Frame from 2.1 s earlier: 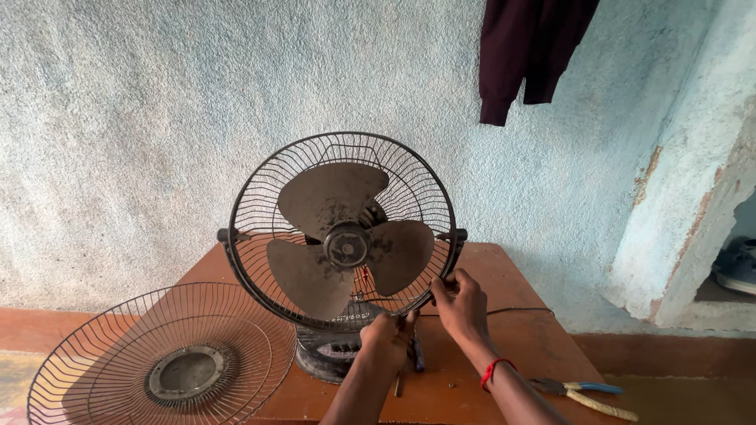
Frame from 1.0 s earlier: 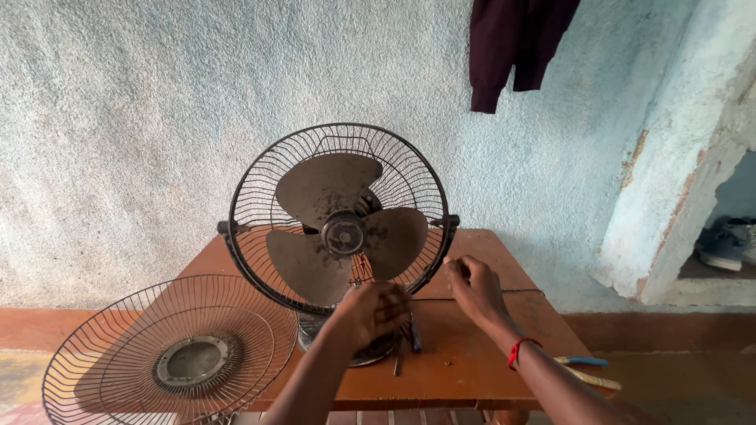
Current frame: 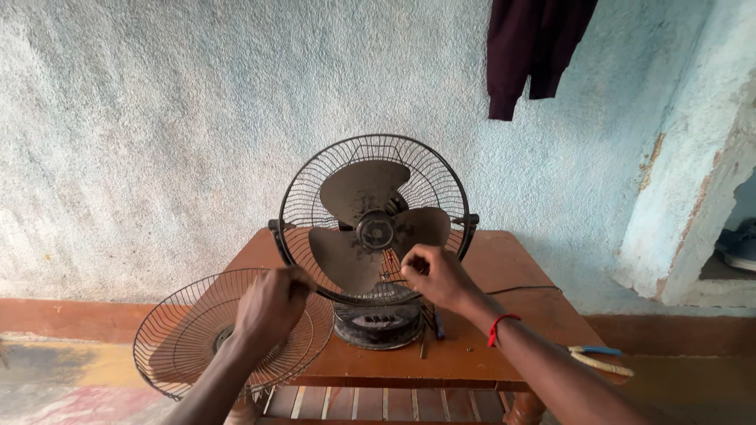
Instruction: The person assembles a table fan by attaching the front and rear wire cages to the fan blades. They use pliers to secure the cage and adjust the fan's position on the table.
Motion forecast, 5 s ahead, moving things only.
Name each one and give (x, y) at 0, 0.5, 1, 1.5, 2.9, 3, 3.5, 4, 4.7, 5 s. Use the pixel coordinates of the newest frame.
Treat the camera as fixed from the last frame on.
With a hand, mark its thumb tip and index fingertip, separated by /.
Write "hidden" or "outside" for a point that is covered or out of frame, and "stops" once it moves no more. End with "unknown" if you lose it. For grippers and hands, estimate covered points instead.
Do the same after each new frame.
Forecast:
round wire front fan grille with center badge: (234, 335) (234, 335) (234, 335) (238, 330) (215, 322) (221, 320) (271, 303) (302, 309) (342, 309) (346, 298)
left hand: (296, 285)/(310, 286) (224, 302)/(200, 304) (185, 353)/(134, 353) (170, 377)/(138, 365) (124, 325)/(125, 314) (136, 324)/(134, 310) (194, 322)/(190, 314) (211, 337)/(206, 332) (261, 304)/(242, 298) (266, 295)/(249, 290)
right hand: (404, 269)/(408, 272) (347, 300)/(351, 296) (297, 384)/(293, 337) (297, 383)/(298, 379) (274, 366)/(283, 348) (288, 357)/(296, 337) (355, 307)/(367, 298) (401, 311)/(417, 303) (450, 295)/(457, 290) (450, 287)/(446, 284)

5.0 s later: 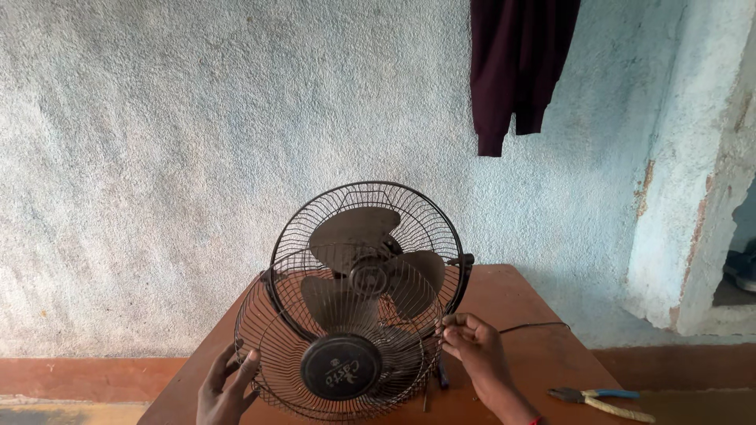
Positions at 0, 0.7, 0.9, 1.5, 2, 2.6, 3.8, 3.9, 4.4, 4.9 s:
round wire front fan grille with center badge: (340, 349) (371, 299) (371, 293) (371, 287) (370, 287) (369, 284) stops
left hand: (254, 353)/(237, 347) (296, 283)/(259, 294) (306, 287)/(265, 291) (312, 277)/(283, 288) (312, 277)/(280, 281) (312, 272)/(272, 278) (298, 274)/(270, 271) (298, 275)/(269, 272) (296, 275)/(266, 268) (295, 277)/(269, 274)
right hand: (447, 330)/(444, 328) (431, 297)/(470, 275) (430, 290)/(468, 266) (428, 286)/(461, 268) (429, 285)/(464, 268) (427, 280)/(462, 266) (433, 273)/(462, 265) (433, 272)/(461, 265) (435, 269)/(462, 259) (438, 273)/(457, 256)

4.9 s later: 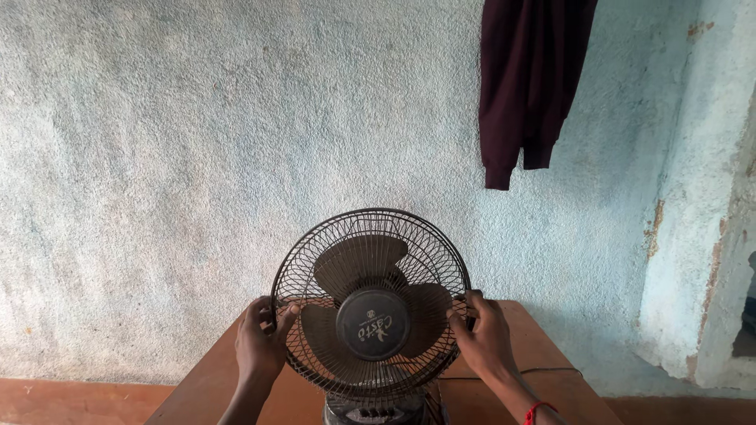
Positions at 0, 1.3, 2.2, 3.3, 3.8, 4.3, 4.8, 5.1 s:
round wire front fan grille with center badge: (372, 316) (372, 322) (366, 312) (366, 302) stops
left hand: (297, 308)/(269, 303) (299, 337)/(303, 359) (303, 351)/(323, 374) (318, 355)/(299, 373) (315, 352)/(321, 372) (314, 353)/(317, 374) (316, 354)/(315, 375) (318, 353)/(307, 373)
right hand: (448, 310)/(468, 293) (442, 345)/(474, 310) (436, 342)/(468, 301) (445, 328)/(465, 291) (460, 332)/(469, 301) (459, 326)/(463, 324) (462, 316)/(470, 305) (467, 303)/(466, 281)

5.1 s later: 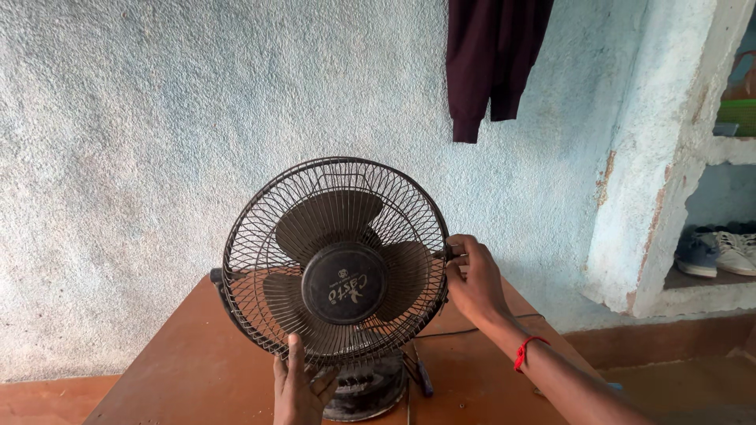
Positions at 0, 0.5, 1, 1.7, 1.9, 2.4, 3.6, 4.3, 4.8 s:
left hand: (292, 331)/(280, 354) (297, 337)/(276, 363) (301, 334)/(280, 358) (298, 336)/(248, 333) (298, 336)/(249, 334) (293, 338)/(269, 330) (296, 337)/(248, 338) (295, 337)/(248, 339) (295, 338)/(241, 337)
right hand: (451, 265)/(449, 243) (453, 270)/(449, 245) (457, 271)/(448, 243) (447, 290)/(446, 271) (443, 296)/(446, 277) (437, 299)/(448, 260) (438, 300)/(450, 255) (440, 300)/(454, 257) (436, 306)/(448, 263)

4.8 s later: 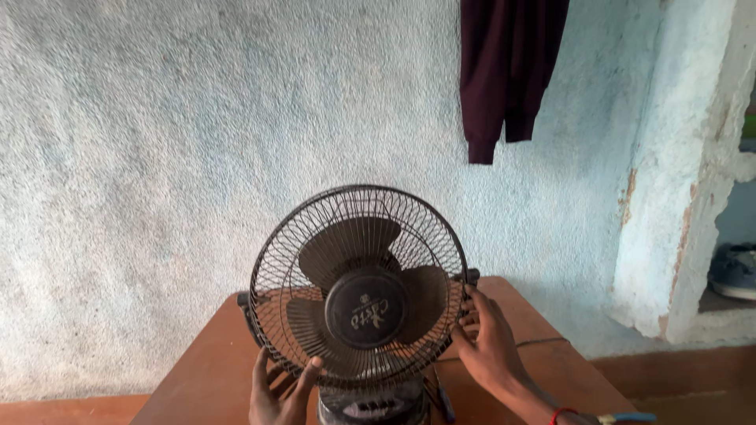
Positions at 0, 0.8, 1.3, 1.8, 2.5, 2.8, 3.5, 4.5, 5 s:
round wire front fan grille with center badge: (364, 297) (368, 303) (370, 310) (372, 312) (369, 311) (368, 310) (371, 305) stops
left hand: (315, 356)/(264, 355) (316, 358)/(265, 352) (318, 357)/(270, 348) (317, 355)/(269, 346) (320, 354)/(274, 345) (321, 355)/(275, 346) (325, 363)/(279, 367) (319, 372)/(273, 374) (318, 363)/(274, 367)
right hand: (454, 325)/(466, 281) (454, 329)/(472, 287) (456, 331)/(473, 292) (460, 335)/(476, 299) (453, 331)/(472, 295) (453, 329)/(473, 293) (461, 315)/(469, 292) (453, 320)/(463, 297) (451, 314)/(463, 297)

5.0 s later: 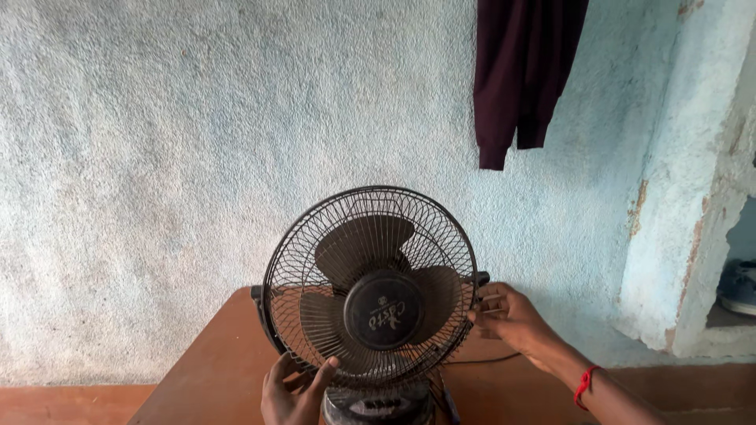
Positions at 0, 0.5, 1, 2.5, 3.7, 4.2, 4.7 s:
left hand: (332, 358)/(287, 361) (329, 354)/(287, 351) (324, 357)/(281, 355) (324, 356)/(292, 357) (328, 345)/(282, 356) (364, 345)/(292, 347) (364, 343)/(313, 352)
right hand: (466, 315)/(477, 299) (467, 316)/(478, 305) (462, 316)/(476, 302) (465, 317)/(476, 298) (472, 317)/(471, 309) (472, 311)/(464, 311) (463, 326)/(468, 328)

